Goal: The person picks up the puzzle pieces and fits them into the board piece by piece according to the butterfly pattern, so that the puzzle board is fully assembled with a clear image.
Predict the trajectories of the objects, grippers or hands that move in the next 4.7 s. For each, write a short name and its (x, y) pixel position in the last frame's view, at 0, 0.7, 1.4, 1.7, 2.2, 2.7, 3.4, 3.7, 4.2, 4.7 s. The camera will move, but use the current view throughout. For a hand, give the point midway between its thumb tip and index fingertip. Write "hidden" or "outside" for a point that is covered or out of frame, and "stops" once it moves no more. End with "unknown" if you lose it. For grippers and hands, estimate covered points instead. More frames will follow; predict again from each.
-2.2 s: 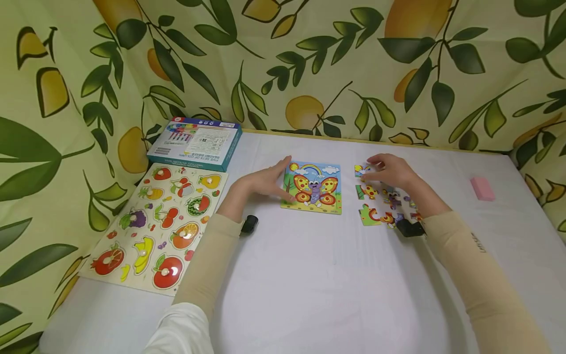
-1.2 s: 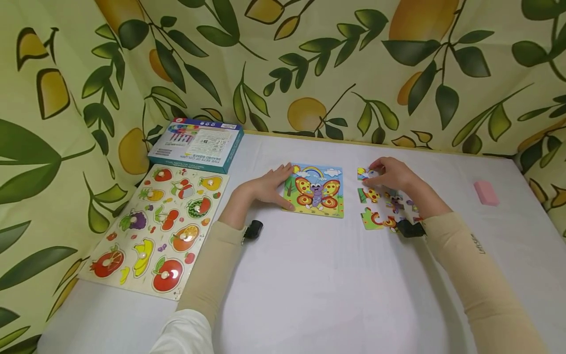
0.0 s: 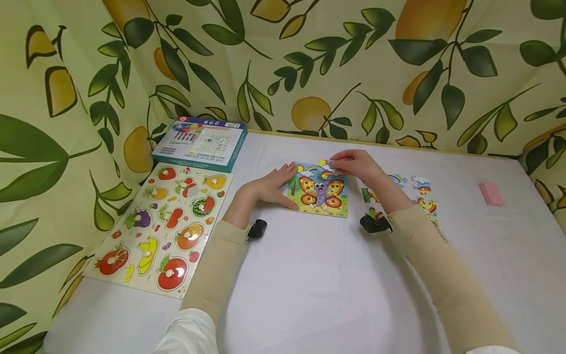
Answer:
sun puzzle piece: (326, 166) (305, 172) stops
right hand: (335, 161) (314, 167) (310, 166) (310, 166) (310, 172) (311, 172) (384, 159) (402, 175) stops

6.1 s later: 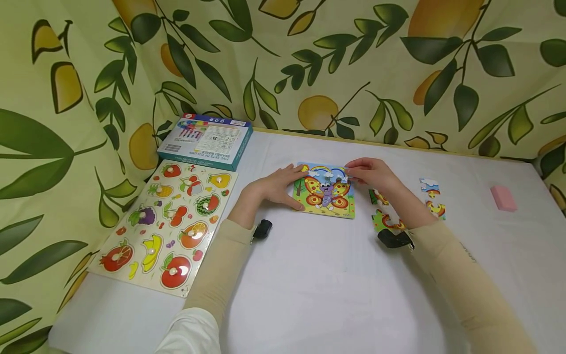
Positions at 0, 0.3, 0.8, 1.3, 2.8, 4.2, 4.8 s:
rainbow puzzle piece: (337, 176) (324, 175) stops
left hand: (310, 191) (310, 191) (311, 191) (319, 187) (322, 185) (324, 186) unknown
right hand: (350, 168) (338, 168) (334, 168) (334, 169) (335, 179) (438, 185) (439, 187)

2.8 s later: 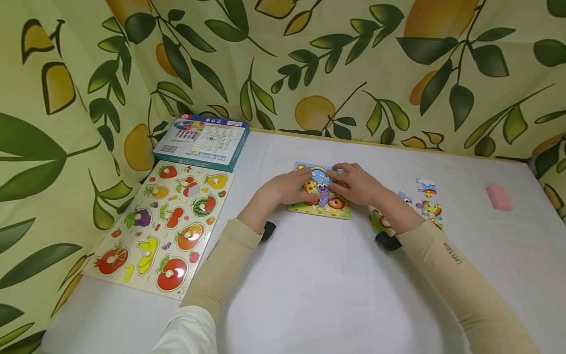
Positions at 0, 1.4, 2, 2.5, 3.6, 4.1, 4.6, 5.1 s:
cloud puzzle piece: (427, 186) (428, 186) (431, 187) (409, 170) (339, 175) stops
right hand: (332, 179) (434, 185) (436, 187) (416, 164) (349, 170) stops

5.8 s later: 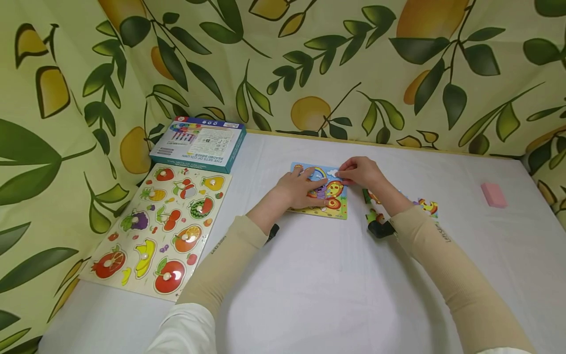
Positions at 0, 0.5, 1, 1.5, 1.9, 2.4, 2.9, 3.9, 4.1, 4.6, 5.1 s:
tree and yellow wing puzzle piece: (370, 197) (370, 197) (370, 197) (370, 197) (370, 197) (370, 197) (374, 196) (308, 184) (300, 187) stops
left hand: (331, 191) (331, 191) (331, 191) (331, 191) (331, 191) (330, 188) (317, 184) (302, 190) stops
right hand: (343, 173) (344, 174) (344, 176) (346, 173) (347, 176) (374, 185) (381, 196) (322, 179) (314, 182) stops

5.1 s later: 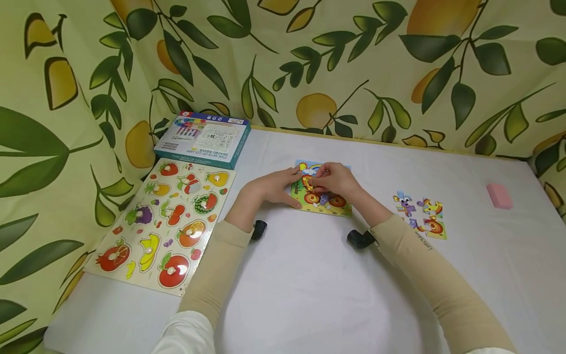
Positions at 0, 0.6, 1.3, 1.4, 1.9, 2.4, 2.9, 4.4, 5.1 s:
right hand: (317, 179) (316, 181) (315, 186) (314, 187) (315, 187) (312, 189) (313, 190) (373, 195) (389, 222)

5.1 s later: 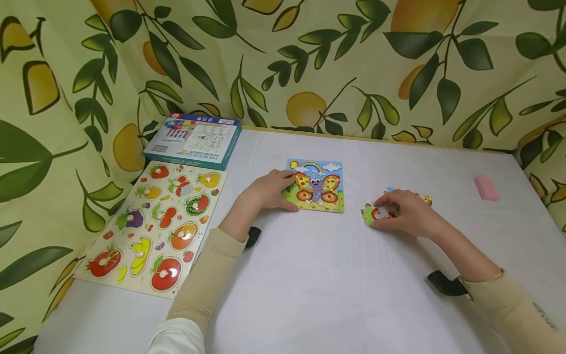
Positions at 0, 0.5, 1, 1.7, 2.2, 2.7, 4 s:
purple butterfly face puzzle piece: (392, 191) (392, 191) (395, 198) (393, 194) (338, 181) (313, 184) (312, 184)
right hand: (379, 218) (389, 201) (400, 198) (403, 187) (350, 172) (325, 176) (319, 181)

